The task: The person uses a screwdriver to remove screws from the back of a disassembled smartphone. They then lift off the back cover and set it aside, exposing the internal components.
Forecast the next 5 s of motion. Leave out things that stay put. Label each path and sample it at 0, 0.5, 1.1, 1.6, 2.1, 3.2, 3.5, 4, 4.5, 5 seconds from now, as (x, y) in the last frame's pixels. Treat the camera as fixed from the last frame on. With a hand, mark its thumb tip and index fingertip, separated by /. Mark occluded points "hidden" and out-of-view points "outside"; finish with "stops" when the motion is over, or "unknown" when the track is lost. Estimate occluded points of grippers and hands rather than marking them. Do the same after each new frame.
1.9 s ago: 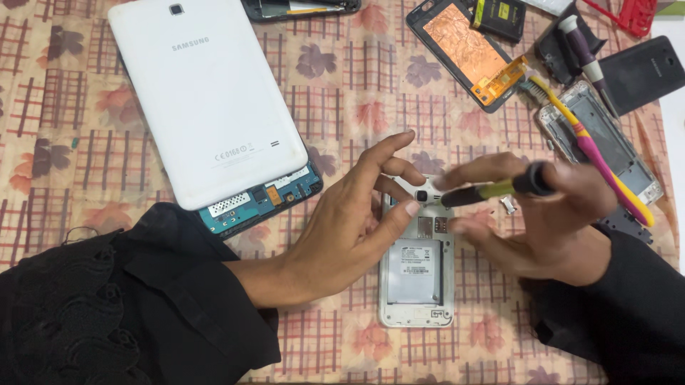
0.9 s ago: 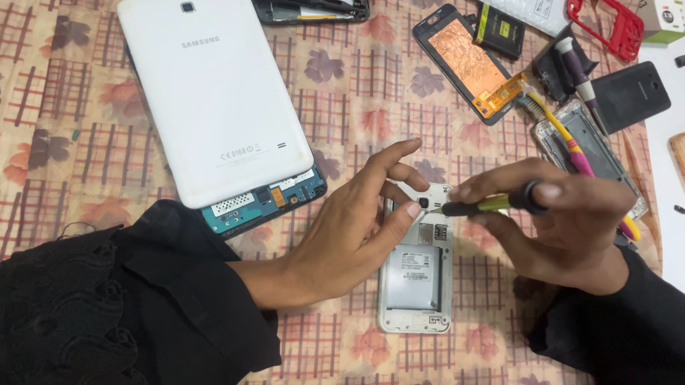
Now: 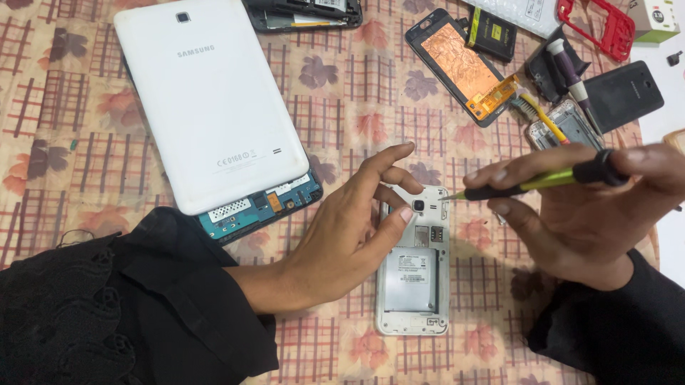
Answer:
black and yellow-green screwdriver: (541, 181) (500, 188) (512, 196) (546, 205) (549, 223) (536, 159) (517, 169) (511, 178) (501, 155) (512, 164)
left hand: (403, 214)/(408, 147) (403, 215)/(407, 145) (401, 216)/(410, 149) (414, 228)/(423, 181) (412, 235)/(429, 189) (419, 225)/(404, 139) (414, 223)/(403, 143) (413, 220)/(404, 145) (423, 326)/(448, 316) (412, 355)/(409, 349)
right hand: (498, 203)/(588, 146) (467, 216)/(533, 158) (475, 214)/(553, 174) (506, 216)/(631, 184) (503, 234)/(634, 220) (512, 176)/(609, 137) (492, 183)/(549, 145) (460, 204)/(549, 135) (485, 166)/(553, 129) (469, 198)/(552, 129)

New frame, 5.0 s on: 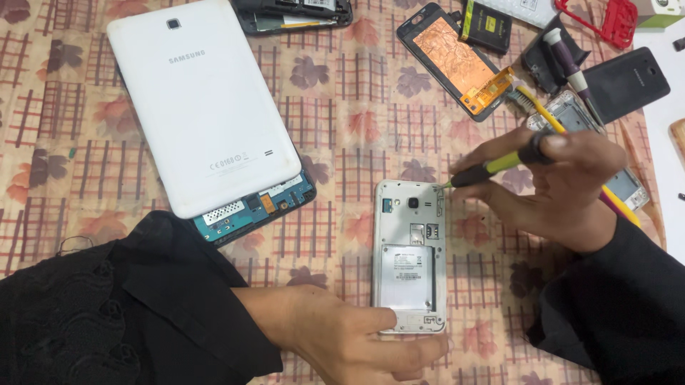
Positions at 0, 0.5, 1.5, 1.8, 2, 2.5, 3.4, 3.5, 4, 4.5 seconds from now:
black and yellow-green screwdriver: (500, 163) (517, 149) (517, 141) (502, 146) (504, 151) (499, 158) (500, 148) (502, 161) (513, 166) (498, 141)
left hand: (409, 356)/(406, 349) (411, 369)/(424, 352) (421, 329)/(464, 325) (418, 329)/(456, 324) (422, 328)/(457, 322) (418, 327)/(457, 323) (424, 329)/(459, 322) (421, 329)/(458, 321) (416, 327)/(456, 320) (428, 347)/(467, 345)
right hand: (461, 197)/(535, 128) (472, 171)/(537, 112) (465, 167)/(549, 111) (461, 177)/(526, 120) (453, 172)/(542, 116) (460, 185)/(526, 139) (465, 169)/(532, 112) (462, 184)/(542, 138) (454, 187)/(530, 137) (465, 172)/(526, 114)

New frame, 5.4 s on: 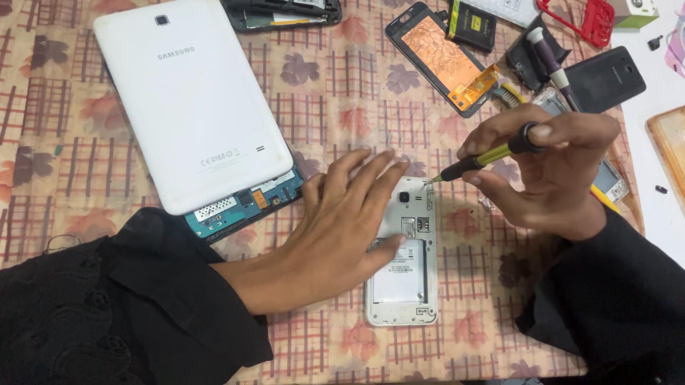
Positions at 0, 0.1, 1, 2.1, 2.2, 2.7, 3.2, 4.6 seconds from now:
black and yellow-green screwdriver: (489, 157) (489, 157) (491, 145) (489, 160) (483, 159) (488, 150) (489, 146) (538, 180)
left hand: (397, 245)/(397, 166) (400, 253)/(398, 171) (397, 248)/(392, 166) (396, 247)/(391, 167) (396, 247)/(391, 167) (399, 246)/(391, 166) (398, 249)/(391, 168) (403, 225)/(404, 215)
right hand: (475, 180)/(529, 138) (474, 175)/(521, 135) (468, 173)/(538, 114) (479, 170)/(517, 140) (463, 186)/(521, 140) (468, 173)/(516, 127) (468, 177)/(526, 127) (517, 185)/(642, 137)

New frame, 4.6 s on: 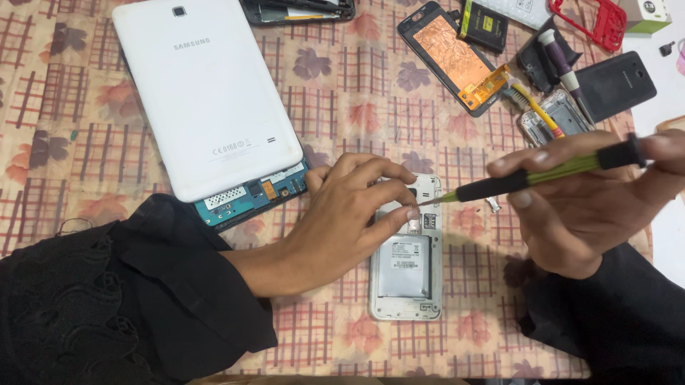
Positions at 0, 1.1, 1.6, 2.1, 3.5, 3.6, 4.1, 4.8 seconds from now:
black and yellow-green screwdriver: (546, 175) (481, 241) (494, 156) (548, 189) (490, 241) (479, 246) (486, 230) (482, 230)
white smartphone without back cover: (407, 247) (407, 247) (407, 232) (404, 194) (400, 183) stops
left hand: (407, 218)/(408, 209) (422, 249)/(431, 212) (406, 316)/(416, 199) (412, 278)/(402, 178) (408, 271)/(399, 174) (407, 271)/(399, 176) (405, 270)/(425, 234) (408, 269)/(428, 243)
right hand: (524, 181)/(655, 133) (447, 221)/(459, 210) (485, 169)/(476, 131) (521, 207)/(598, 147) (497, 257)/(514, 238) (490, 270)/(514, 241) (505, 250)/(526, 227) (497, 255)/(519, 217)

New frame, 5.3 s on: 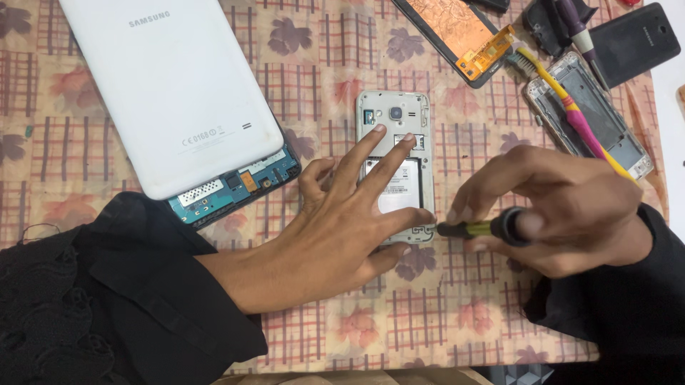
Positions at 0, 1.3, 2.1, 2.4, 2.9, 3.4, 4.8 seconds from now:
black and yellow-green screwdriver: (481, 229) (480, 244) (468, 239) (472, 247) (481, 234) (470, 246) (476, 221)
left hand: (402, 262)/(421, 231) (390, 264)/(419, 228) (392, 267)/(421, 231) (392, 263)/(418, 227) (388, 259)/(419, 224) (390, 259)/(417, 225) (391, 258)/(386, 220)
right hand: (487, 242)/(505, 222) (472, 272)/(507, 242) (459, 256)/(508, 229) (463, 258)/(527, 238) (466, 245)/(523, 217) (463, 259)/(519, 236) (464, 234)/(502, 204)

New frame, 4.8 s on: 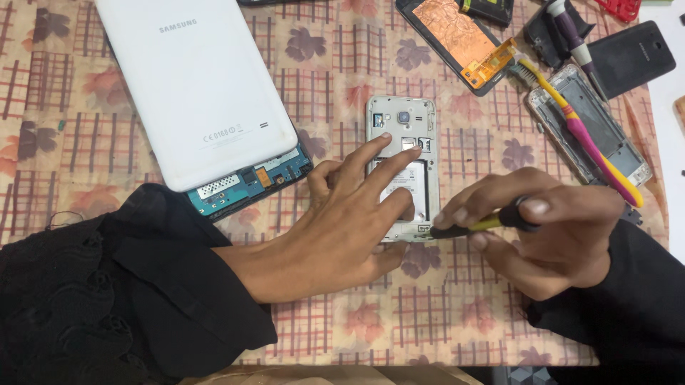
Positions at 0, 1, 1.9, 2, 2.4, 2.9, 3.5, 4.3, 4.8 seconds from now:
black and yellow-green screwdriver: (484, 222) (472, 232) (535, 156) (529, 127) (533, 96) (539, 87) (566, 78) (506, 210) (506, 208)
left hand: (398, 260)/(394, 222) (394, 245)/(408, 225) (393, 236)/(405, 227) (394, 236)/(406, 225) (397, 234)/(407, 223) (396, 232)/(406, 223) (396, 234)/(408, 225) (403, 256)/(398, 225) (402, 256)/(395, 223)
right hand: (472, 236)/(510, 205) (459, 251)/(500, 214) (492, 173)/(595, 127) (495, 143)/(582, 88) (476, 140)/(487, 111) (475, 148)/(503, 111) (486, 129)/(516, 101) (557, 187)/(476, 237) (576, 192)/(475, 222)

